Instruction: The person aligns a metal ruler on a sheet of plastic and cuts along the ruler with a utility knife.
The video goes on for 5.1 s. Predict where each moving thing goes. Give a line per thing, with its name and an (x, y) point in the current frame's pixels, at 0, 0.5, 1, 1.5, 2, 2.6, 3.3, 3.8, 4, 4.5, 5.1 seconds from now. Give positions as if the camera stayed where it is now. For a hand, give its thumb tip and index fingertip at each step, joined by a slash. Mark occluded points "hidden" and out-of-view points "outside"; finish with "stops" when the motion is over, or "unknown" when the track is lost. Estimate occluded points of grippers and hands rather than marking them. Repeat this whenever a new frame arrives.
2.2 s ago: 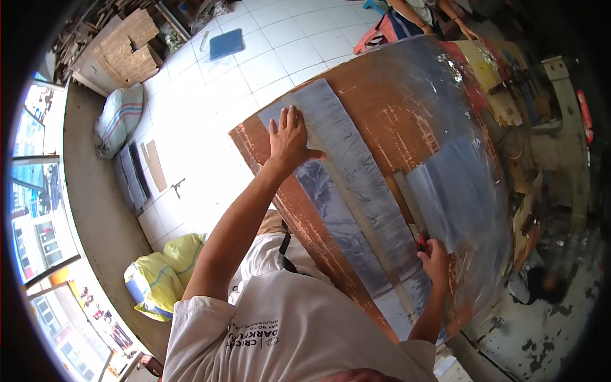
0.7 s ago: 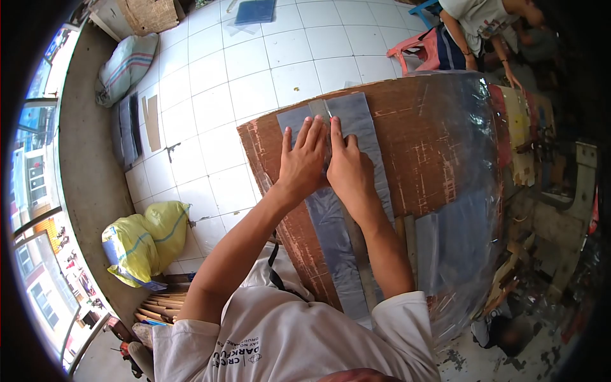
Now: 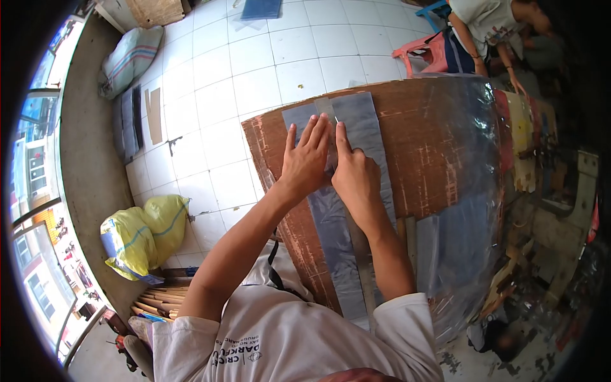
red utility knife: (338, 121) (345, 149) (353, 175) (360, 207) (368, 242) (385, 181) (336, 114) (340, 130) (345, 147) (357, 196) (368, 243)
left hand: (331, 166)/(329, 120) (339, 182)/(326, 122) (339, 184)/(328, 122) unknown
right hand: (340, 158)/(344, 124) (348, 188)/(351, 152) (359, 215)/(357, 180) (366, 243)/(364, 210) (373, 275)/(371, 243) (387, 209)/(392, 171) (338, 152)/(342, 116) (343, 170)/(346, 135) (349, 186)/(350, 151) (363, 234)/(361, 199) (372, 277)/(370, 245)

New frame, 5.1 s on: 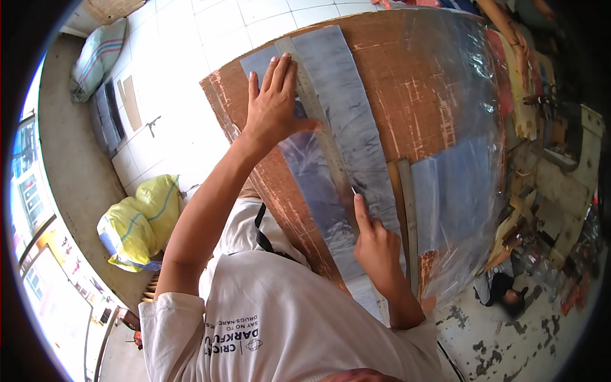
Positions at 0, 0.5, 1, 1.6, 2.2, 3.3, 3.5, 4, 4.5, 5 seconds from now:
red utility knife: (356, 194) (373, 116) (297, 48) (297, 48) (311, 82) (354, 189) (355, 196) (386, 175) (385, 239) (367, 241)
long metal ruler: (338, 175) (340, 179) (335, 172) (336, 174) (337, 182) (337, 174) (339, 176) (341, 181) (343, 185) (343, 194)
left hand: (316, 128)/(291, 61) (314, 128)/(290, 62) (307, 116)/(293, 60) (306, 110)/(293, 60) (312, 125)/(291, 63) stops
right hand: (365, 233)/(358, 195) (379, 147)/(380, 101) (307, 87)/(303, 50) (305, 88)/(305, 52) (322, 123)/(318, 86) (362, 229)/(356, 192) (364, 234)/(359, 198) (388, 204)/(391, 166) (377, 238)/(384, 235) (357, 240)/(367, 248)

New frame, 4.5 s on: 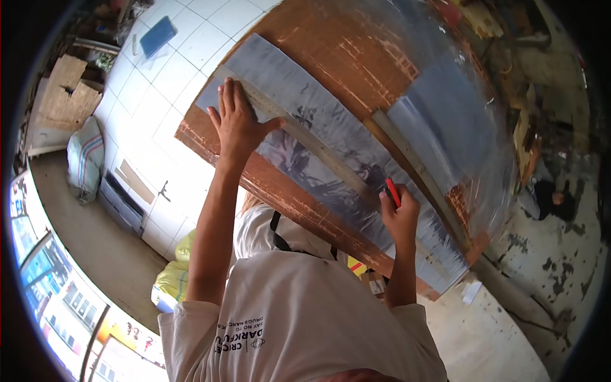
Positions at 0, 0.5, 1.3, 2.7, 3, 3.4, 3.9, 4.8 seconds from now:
red utility knife: (392, 192) (383, 202) (380, 202) (429, 264) (430, 264) (434, 269) (395, 195) (344, 164)
long metal ruler: (329, 160) (339, 169) (368, 197) (394, 236) (396, 235) (374, 208) (371, 199) hidden
left hand: (281, 123)/(234, 81) (280, 123)/(234, 81) (353, 186)/(315, 139) (312, 161)/(283, 118) (316, 162)/(290, 119) (347, 180)/(310, 136) (355, 186)/(313, 141) unknown
right hand: (384, 194)/(390, 189) (373, 206)/(386, 209) (373, 206)/(385, 208) (430, 265)/(437, 264) (431, 265)/(437, 264) (433, 270)/(437, 268) (396, 204)/(401, 182) (365, 190)/(349, 164)

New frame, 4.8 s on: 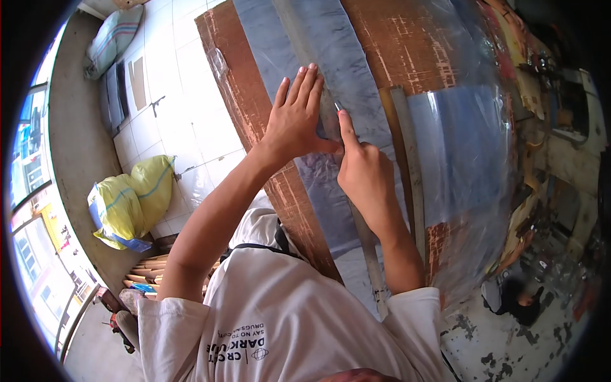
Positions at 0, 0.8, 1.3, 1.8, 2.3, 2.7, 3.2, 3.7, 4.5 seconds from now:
red utility knife: (340, 111) (372, 221) (352, 128) (337, 108) (353, 155) (374, 226) (360, 124) (339, 110) (372, 220)
long metal ruler: hidden (348, 176) (345, 169) (339, 161) (345, 168) (350, 177) (347, 174) (341, 163) hidden
right hand: (348, 155)/(345, 114) (382, 259)/(375, 221) (360, 160)/(357, 118) (344, 145)/(342, 103) (364, 199)/(357, 156) (383, 263)/(377, 225) (366, 156)/(366, 113) (347, 151)/(344, 108) (381, 260)/(375, 220)

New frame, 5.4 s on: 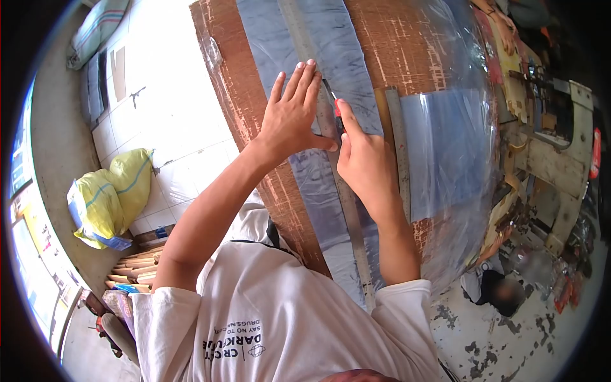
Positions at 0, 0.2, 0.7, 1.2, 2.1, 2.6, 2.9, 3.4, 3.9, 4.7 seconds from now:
red utility knife: (337, 109) (336, 107) (350, 167) (364, 225) (390, 302) (362, 322) (338, 319) (347, 308) (360, 289) (361, 273)
long metal ruler: hidden (334, 161) (338, 167) (341, 173) (343, 191) (347, 199) (346, 199) (359, 234) (351, 214) (347, 176)
right hand: (346, 141)/(343, 101) (343, 146)/(340, 104) (359, 206)/(356, 166) (371, 259)/(367, 224) (379, 302)/(388, 295) (350, 317)/(355, 315) (327, 312)/(329, 311) (346, 305)/(353, 305) (360, 293)/(372, 283) (364, 267)/(373, 257)

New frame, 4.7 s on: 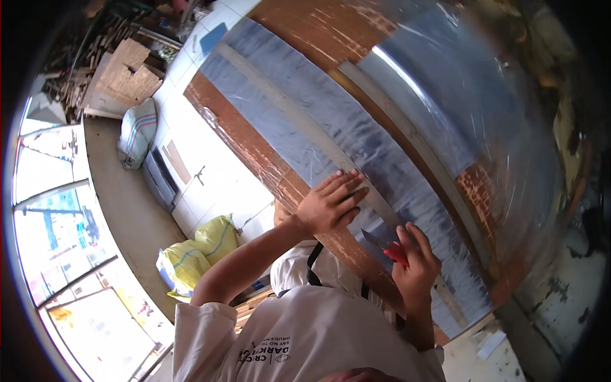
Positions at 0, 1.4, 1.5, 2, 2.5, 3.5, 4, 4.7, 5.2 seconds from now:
red utility knife: (393, 252) (363, 213) (361, 213) (362, 215) (362, 216) (360, 214) (359, 214) (347, 213) (345, 216)
long metal ruler: (336, 155) (324, 149) (313, 139) (295, 120) (294, 117) (296, 118) (296, 118) (330, 147) (352, 171)
left hand: (356, 210)/(366, 190) (303, 147)/(311, 124) (277, 107)/(275, 84) (245, 76)/(233, 62) (246, 76)/(234, 60) unknown
right hand: (399, 245)/(400, 229) (372, 218)/(368, 202) (372, 217)/(367, 201) (372, 216)/(365, 199) (372, 215)/(364, 195) unknown

